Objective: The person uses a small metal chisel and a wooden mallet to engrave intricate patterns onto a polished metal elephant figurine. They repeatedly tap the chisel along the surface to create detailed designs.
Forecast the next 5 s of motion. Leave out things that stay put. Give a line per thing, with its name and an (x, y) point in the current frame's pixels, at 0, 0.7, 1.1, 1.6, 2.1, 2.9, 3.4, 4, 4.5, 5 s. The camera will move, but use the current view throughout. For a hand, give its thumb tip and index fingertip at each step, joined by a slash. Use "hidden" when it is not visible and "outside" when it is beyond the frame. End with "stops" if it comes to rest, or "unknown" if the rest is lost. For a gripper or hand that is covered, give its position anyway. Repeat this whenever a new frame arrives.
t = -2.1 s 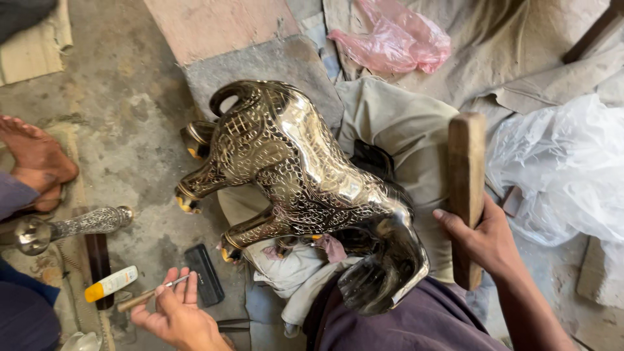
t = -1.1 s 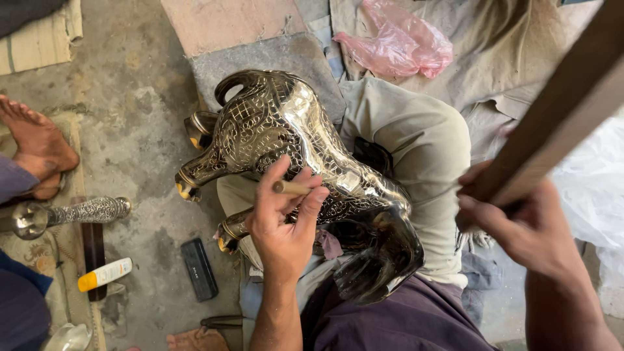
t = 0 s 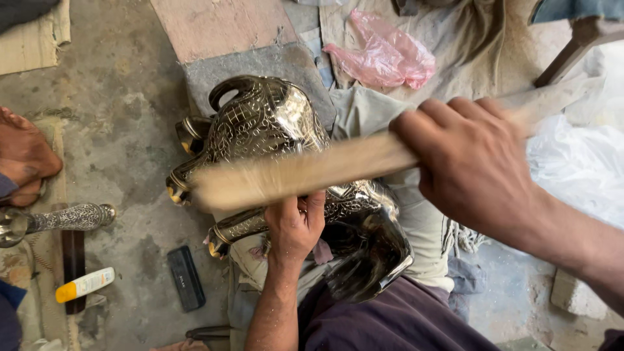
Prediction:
wooden mallet stick: (375, 154) (373, 157) (339, 156) (352, 124) (343, 148) (365, 159) (382, 156) (319, 137) (297, 102) (312, 80)
left hand: (321, 186)/(309, 174) (322, 187)/(314, 180) (323, 184)/(310, 175) (326, 175)/(312, 166) (324, 175)/(308, 162) (329, 181)/(319, 174) (326, 184)/(315, 173) (330, 181)/(315, 183) stops
right hand: (416, 140)/(414, 131) (420, 135)/(423, 134) (412, 153)/(409, 130) (424, 164)/(436, 123) (426, 147)/(433, 137) (425, 141)/(428, 133) (446, 141)/(445, 135) (405, 152)/(420, 124) (416, 142)/(418, 121) (399, 143)/(400, 99)

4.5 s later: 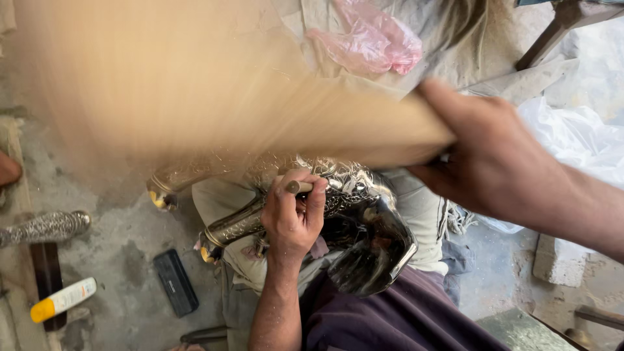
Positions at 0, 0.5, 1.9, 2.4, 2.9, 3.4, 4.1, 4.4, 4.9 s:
wooden mallet stick: (283, 112) (299, 90) (360, 60) (298, 108) (317, 128) (315, 134) (376, 137) (372, 139) (371, 140)
right hand: (410, 149)/(411, 127) (396, 153)/(394, 107) (385, 150)/(378, 101) (389, 123)/(380, 97) (399, 126)/(382, 102) (398, 127)/(383, 105) (408, 108)/(403, 106) (411, 117)/(402, 108) (414, 109)/(414, 108)

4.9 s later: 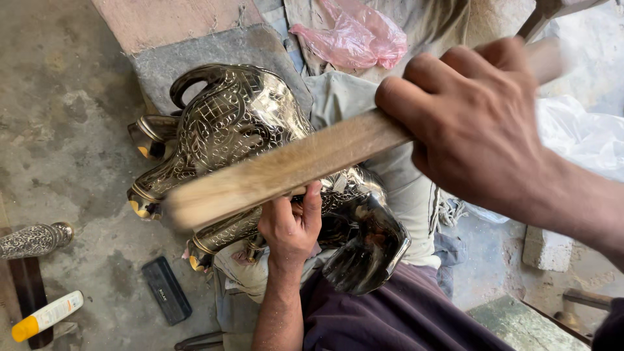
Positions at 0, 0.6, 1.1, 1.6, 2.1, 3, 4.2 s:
wooden mallet stick: (363, 137) (402, 142) (355, 167) (449, 146) (390, 107) (364, 137) (401, 92)
small metal chisel: (298, 190) hidden hidden (246, 203) (310, 176) hidden (309, 175)
left hand: (316, 186)/(296, 179) (313, 187)/(297, 173) (326, 193)/(313, 177) (267, 200)/(231, 185) (329, 177)/(316, 165) (330, 169)/(321, 148) (328, 174)/(311, 166)
right hand: (406, 102)/(406, 102) (434, 119)/(437, 113) (431, 129)/(427, 126) (424, 188)/(442, 177) (423, 169)/(445, 126) (434, 147)/(431, 121) (423, 161)/(452, 101)

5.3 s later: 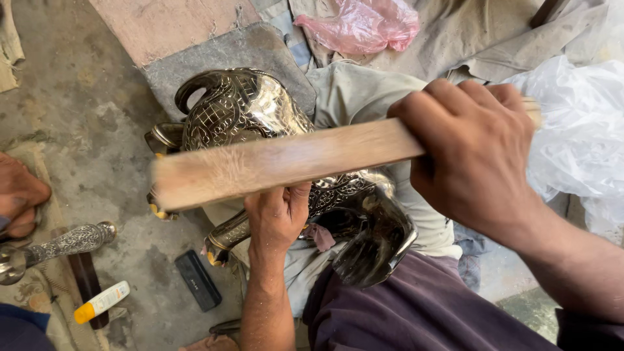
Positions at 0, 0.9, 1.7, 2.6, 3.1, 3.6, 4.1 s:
wooden mallet stick: (341, 149) (287, 135) (422, 67) (304, 161) (309, 127) (270, 143) (340, 171)
small metal chisel: hidden hidden (293, 177) (279, 180) (270, 182) (292, 192) hidden
left hand: (306, 171)/(297, 159) (308, 175)/(295, 159) (309, 179)/(296, 168) (305, 178)/(298, 169) (293, 178)/(278, 173) (313, 178)/(294, 174) (309, 180)/(303, 175)
right hand: (413, 127)/(414, 120) (397, 139)/(395, 113) (370, 148)/(379, 140) (404, 144)/(387, 116) (399, 148)/(407, 112) (393, 175)/(406, 136) (424, 155)/(423, 142)

